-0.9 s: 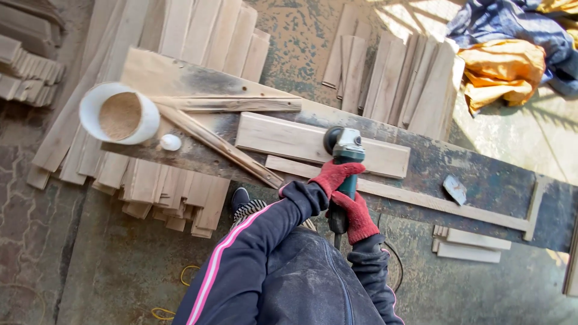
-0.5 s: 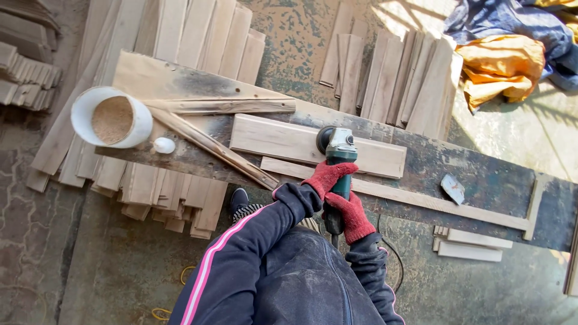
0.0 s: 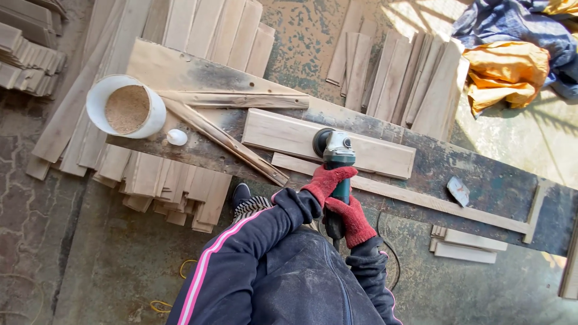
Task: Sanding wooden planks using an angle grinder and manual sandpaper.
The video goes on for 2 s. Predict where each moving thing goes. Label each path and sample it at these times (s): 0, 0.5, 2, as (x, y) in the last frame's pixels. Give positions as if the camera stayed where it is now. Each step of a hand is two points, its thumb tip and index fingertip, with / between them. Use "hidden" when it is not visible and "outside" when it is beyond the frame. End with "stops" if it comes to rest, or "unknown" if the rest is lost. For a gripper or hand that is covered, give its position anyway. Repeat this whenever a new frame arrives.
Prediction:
teal and silver angle grinder: (339, 164) (341, 169) (312, 162)
left hand: (355, 172)/(342, 170) (360, 176)/(347, 174) (330, 165)/(321, 164)
right hand: (318, 202)/(327, 200) (324, 205)/(332, 203) (296, 203)/(306, 199)

